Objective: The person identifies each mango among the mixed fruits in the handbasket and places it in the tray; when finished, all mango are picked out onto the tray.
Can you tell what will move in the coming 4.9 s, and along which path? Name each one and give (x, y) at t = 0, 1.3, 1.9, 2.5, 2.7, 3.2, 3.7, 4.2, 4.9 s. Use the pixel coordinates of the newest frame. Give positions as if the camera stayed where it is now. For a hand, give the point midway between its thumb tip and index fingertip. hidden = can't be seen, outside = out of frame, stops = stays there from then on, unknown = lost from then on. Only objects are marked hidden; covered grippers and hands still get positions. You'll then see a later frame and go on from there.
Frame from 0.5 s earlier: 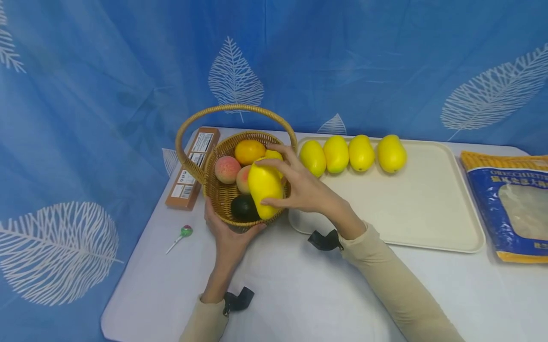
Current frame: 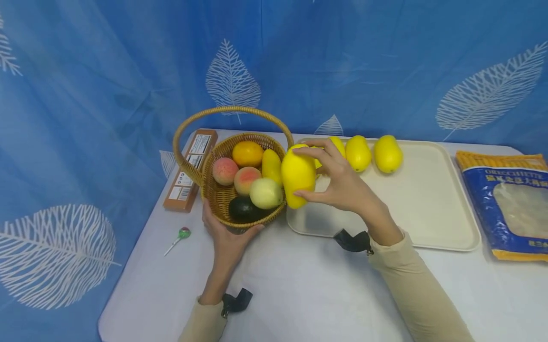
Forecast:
yellow mango: (298, 176) (317, 200) (317, 201) (303, 198) stops
pale green round fruit: (266, 193) (266, 193) (266, 193) (266, 193) (266, 193) (253, 201) (250, 206) stops
right hand: (297, 174) (310, 191) (310, 191) (297, 190) (275, 195) (248, 209) (244, 181) (241, 165) (239, 170)

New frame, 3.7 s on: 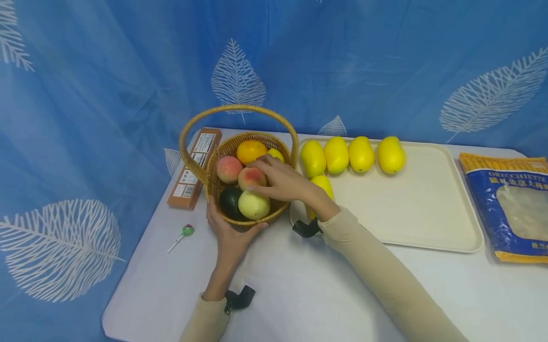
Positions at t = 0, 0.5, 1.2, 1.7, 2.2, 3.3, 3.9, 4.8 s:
yellow mango: (276, 159) (274, 158) (272, 157) (271, 154) (273, 150) (259, 151) (263, 176) (338, 166)
right hand: (249, 179) (245, 164) (243, 168) (247, 168) (259, 169) (253, 162) (254, 181) (328, 176)

